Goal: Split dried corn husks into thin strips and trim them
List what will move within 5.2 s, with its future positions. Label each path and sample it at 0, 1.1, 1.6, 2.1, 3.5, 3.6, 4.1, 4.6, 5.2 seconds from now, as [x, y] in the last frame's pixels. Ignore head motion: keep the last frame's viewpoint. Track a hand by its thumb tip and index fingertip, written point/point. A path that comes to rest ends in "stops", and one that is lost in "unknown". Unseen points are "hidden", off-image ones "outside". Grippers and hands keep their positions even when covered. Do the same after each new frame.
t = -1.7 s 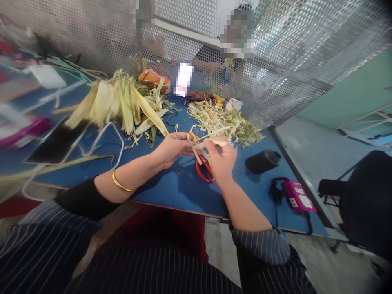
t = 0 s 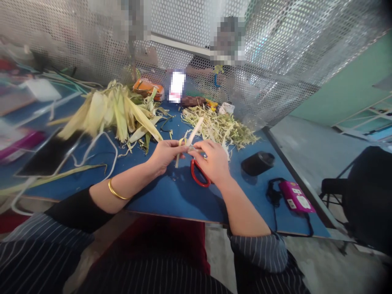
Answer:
woven corn husk strips: [185, 145] [188, 145] [192, 152] [199, 163] [191, 150] [188, 145] [186, 144] [184, 143] [182, 142]
left hand: [192, 148]/[190, 149] [189, 148]/[187, 148] [189, 158]/[191, 161] [197, 171]/[199, 171] [194, 154]/[192, 154] [192, 151]/[190, 151] [192, 151]/[191, 151] [188, 146]/[188, 148] [186, 143]/[186, 145]
right hand: [195, 150]/[194, 149] [196, 150]/[196, 155] [196, 148]/[195, 150] [209, 141]/[209, 148] [202, 145]/[202, 147] [203, 146]/[205, 141] [182, 162]/[179, 161] [180, 168]/[179, 169] [180, 168]/[176, 163]

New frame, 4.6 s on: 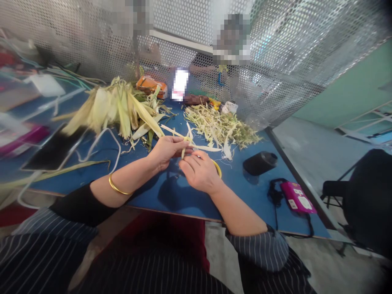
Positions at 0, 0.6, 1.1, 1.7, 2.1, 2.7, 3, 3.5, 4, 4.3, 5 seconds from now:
woven corn husk strips: [187, 140] [185, 140] [187, 142] [193, 146] [195, 154] [196, 156] [197, 163] [197, 167] [196, 152] [196, 158] [188, 140]
left hand: [191, 144]/[191, 146] [189, 141]/[189, 143] [194, 146]/[189, 146] [193, 142]/[192, 148] [200, 154]/[194, 159] [200, 150]/[196, 160] [203, 161]/[195, 169] [202, 165]/[195, 172] [200, 149]/[195, 157] [202, 158]/[193, 163] [188, 137]/[191, 141]
right hand: [183, 165]/[181, 166] [183, 166]/[178, 161] [195, 151]/[194, 154] [201, 144]/[197, 149] [198, 147]/[197, 148] [206, 141]/[204, 148] [197, 148]/[196, 153] [200, 145]/[198, 150] [203, 142]/[200, 150] [200, 146]/[200, 150] [197, 149]/[195, 147]

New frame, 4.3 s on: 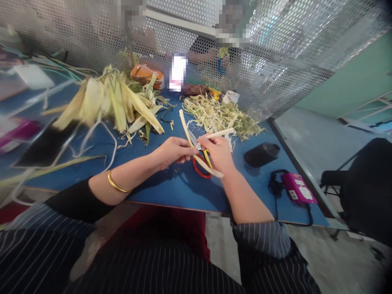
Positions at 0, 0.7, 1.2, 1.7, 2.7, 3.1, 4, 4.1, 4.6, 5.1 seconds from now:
woven corn husk strips: [195, 151] [186, 132] [188, 133] [186, 133] [188, 138] [193, 149] [196, 158] [196, 158] [189, 138] [189, 134]
left hand: [201, 151]/[192, 156] [186, 129]/[190, 133] [192, 137]/[193, 139] [189, 135]/[190, 136] [193, 132]/[190, 145] [200, 149]/[194, 156] [197, 159]/[191, 167] [197, 160]/[191, 168] [193, 135]/[193, 144] [192, 133]/[194, 136]
right hand: [199, 138]/[199, 142] [196, 142]/[194, 139] [187, 153]/[185, 155] [184, 159]/[179, 158] [198, 138]/[193, 142] [197, 139]/[196, 145] [196, 141]/[199, 150] [196, 141]/[199, 150] [194, 145]/[197, 151] [197, 145]/[194, 139]

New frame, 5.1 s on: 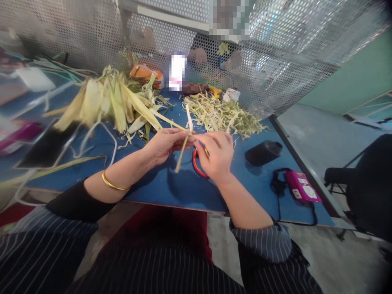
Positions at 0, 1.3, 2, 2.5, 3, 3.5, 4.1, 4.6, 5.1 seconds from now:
woven corn husk strips: [189, 133] [190, 136] [188, 138] [195, 149] [188, 138] [185, 135] [184, 134] [182, 134] [180, 135]
left hand: [191, 132]/[194, 135] [191, 138]/[189, 133] [194, 137]/[190, 140] [201, 149]/[196, 153] [192, 137]/[189, 140] [188, 133]/[187, 136] [184, 133]/[186, 136] [181, 132]/[184, 134] [185, 133]/[182, 135]
right hand: [197, 144]/[193, 138] [186, 153]/[183, 153] [194, 142]/[193, 150] [199, 138]/[200, 143] [192, 143]/[193, 151] [193, 141]/[193, 149] [193, 142]/[194, 149] [190, 141]/[189, 141] [186, 139]/[188, 146]

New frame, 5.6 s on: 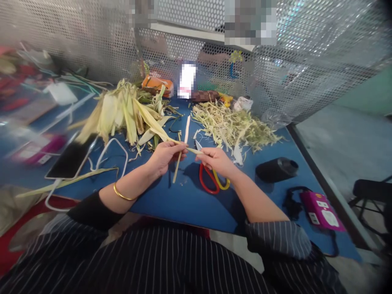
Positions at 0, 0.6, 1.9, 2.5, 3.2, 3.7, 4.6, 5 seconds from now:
woven corn husk strips: [186, 148] [181, 144] [190, 152] [194, 157] [190, 145] [195, 140] [185, 148] [197, 176]
left hand: [186, 144]/[187, 146] [184, 141]/[183, 142] [190, 150]/[190, 152] [197, 160]/[196, 160] [193, 150]/[195, 147] [185, 141]/[191, 139] [188, 144]/[189, 146] [203, 177]/[200, 183]
right hand: [198, 154]/[198, 161] [208, 143]/[209, 155] [197, 153]/[195, 155] [197, 153]/[196, 155] [193, 157]/[193, 159] [203, 150]/[201, 154] [196, 157]/[196, 157] [194, 158]/[195, 154]

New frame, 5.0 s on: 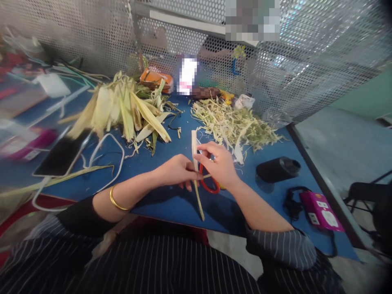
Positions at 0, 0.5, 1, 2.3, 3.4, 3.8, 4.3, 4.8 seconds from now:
woven corn husk strips: [197, 175] [187, 152] [190, 150] [194, 153] [194, 156] [196, 157] [189, 147] [189, 148]
left hand: [204, 176]/[200, 182] [193, 148]/[196, 156] [192, 150]/[198, 149] [200, 155]/[200, 151] [200, 160]/[200, 159] [202, 164]/[201, 163] [195, 149]/[194, 149] [194, 148]/[193, 150]
right hand: [195, 155]/[195, 152] [198, 163]/[195, 162] [198, 162]/[194, 160] [198, 150]/[198, 154] [204, 155]/[198, 153] [203, 152]/[203, 153] [202, 158]/[198, 155] [208, 145]/[203, 146]

